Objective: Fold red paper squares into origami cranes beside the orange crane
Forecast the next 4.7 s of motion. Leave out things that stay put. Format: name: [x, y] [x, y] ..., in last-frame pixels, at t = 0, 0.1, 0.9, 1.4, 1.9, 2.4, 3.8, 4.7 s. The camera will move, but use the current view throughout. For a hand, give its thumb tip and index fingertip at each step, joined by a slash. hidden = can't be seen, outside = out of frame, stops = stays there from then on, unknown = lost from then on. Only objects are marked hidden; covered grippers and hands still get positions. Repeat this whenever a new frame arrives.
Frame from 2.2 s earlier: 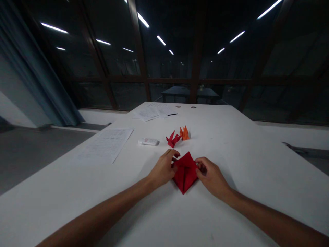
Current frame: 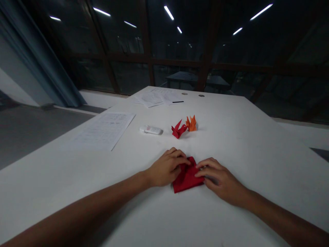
left hand: [178, 169]/[193, 167] [179, 170]/[194, 167] [194, 182]/[195, 155] [184, 177]/[197, 161] [186, 174]/[193, 172] [189, 168]/[195, 165] [190, 174]/[194, 158] [188, 173]/[194, 158]
right hand: [204, 178]/[195, 178] [203, 177]/[195, 177] [198, 174]/[194, 172] [194, 187]/[196, 181] [196, 186]/[198, 180] [199, 184]/[196, 180] [202, 176]/[198, 179] [198, 180]/[196, 176]

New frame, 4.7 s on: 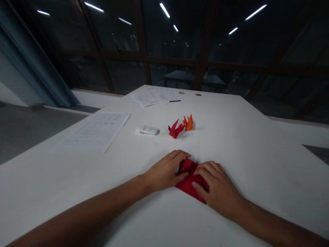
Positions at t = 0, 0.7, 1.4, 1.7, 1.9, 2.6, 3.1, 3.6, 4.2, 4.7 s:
left hand: [186, 175]/[192, 159] [183, 173]/[194, 153] [184, 173]/[193, 152] [185, 179]/[196, 159] [187, 177]/[196, 162] [187, 177]/[196, 165] [190, 180]/[196, 169] [189, 167]/[196, 163] [182, 164]/[192, 155] [186, 179]/[195, 157]
right hand: [196, 182]/[194, 177] [193, 189]/[188, 173] [199, 182]/[195, 168] [198, 184]/[194, 166] [198, 183]/[192, 171] [198, 184]/[191, 179] [197, 187]/[192, 180] [200, 183]/[194, 168] [199, 184]/[190, 170] [199, 179]/[190, 169]

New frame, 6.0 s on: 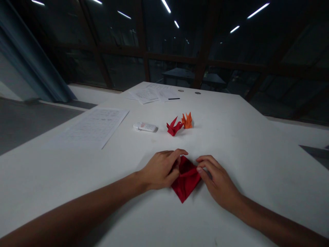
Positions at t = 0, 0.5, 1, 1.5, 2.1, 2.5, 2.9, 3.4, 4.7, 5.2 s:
partly folded red paper: [186, 178] [188, 174] [189, 178] [186, 176] [183, 182] [185, 177] [186, 178] [183, 180] [187, 184] [186, 189]
left hand: [175, 169]/[188, 156] [181, 166]/[186, 156] [188, 165]/[187, 154] [186, 153]/[183, 162] [181, 155]/[183, 150] [183, 152]/[187, 142] [184, 165]/[191, 150] [183, 161]/[185, 144] [187, 165]/[188, 157] [188, 177]/[191, 149]
right hand: [199, 168]/[197, 172] [201, 163]/[201, 165] [200, 169]/[198, 166] [198, 174]/[192, 164] [191, 189]/[183, 175] [192, 186]/[189, 175] [192, 186]/[190, 177] [189, 200]/[182, 185] [196, 172]/[197, 174] [192, 180]/[196, 177]

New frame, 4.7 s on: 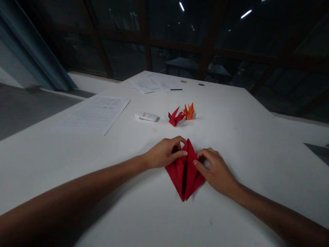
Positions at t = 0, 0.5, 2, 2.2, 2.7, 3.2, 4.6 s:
partly folded red paper: [186, 171] [185, 175] [187, 165] [187, 165] [188, 165] stops
left hand: [187, 153]/[188, 146] [188, 164]/[192, 139] [180, 154]/[191, 150] [174, 157]/[191, 153] [185, 152]/[185, 153] [184, 154]/[192, 147] [192, 165]/[194, 151]
right hand: [196, 161]/[196, 162] [191, 168]/[195, 165] [201, 163]/[195, 151] [200, 163]/[193, 155] [199, 157]/[196, 160] [196, 163]/[194, 149] [194, 157]/[196, 160]

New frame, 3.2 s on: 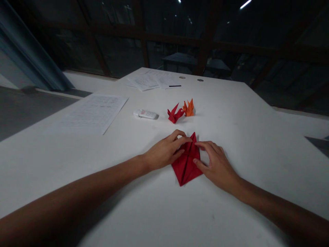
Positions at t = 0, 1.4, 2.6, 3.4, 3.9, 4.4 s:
left hand: [184, 150]/[192, 143] [193, 162]/[194, 147] [185, 138]/[188, 137] [184, 157]/[188, 151] [188, 177]/[185, 156] [182, 152]/[186, 137]
right hand: [197, 159]/[194, 146] [194, 154]/[196, 156] [200, 153]/[200, 146] [205, 162]/[193, 157] [199, 158]/[194, 156] [200, 151]/[199, 148]

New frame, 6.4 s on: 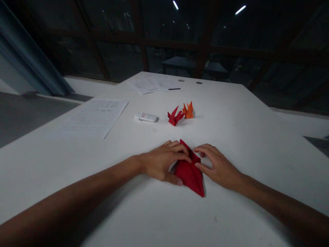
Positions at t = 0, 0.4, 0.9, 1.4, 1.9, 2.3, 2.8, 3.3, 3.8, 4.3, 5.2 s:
partly folded red paper: [190, 170] [190, 166] [189, 166] [188, 167] [187, 164] [191, 164] [192, 164] [191, 164] [188, 160] [189, 161] [188, 167]
left hand: [182, 187]/[192, 167] [184, 177]/[192, 164] [187, 165]/[189, 157] [187, 165]/[193, 149] [183, 164]/[192, 140] [186, 163]/[194, 150] [186, 163]/[193, 151] [184, 161]/[193, 144] [185, 160]/[193, 143] [186, 166]/[188, 163] [186, 176]/[192, 165]
right hand: [198, 163]/[192, 154] [191, 189]/[190, 176] [190, 180]/[190, 177] [190, 181]/[188, 177] [191, 182]/[185, 174] [195, 168]/[192, 155] [197, 166]/[196, 157] [200, 170]/[196, 154] [191, 180]/[184, 170] [194, 178]/[187, 174] [190, 179]/[193, 175]

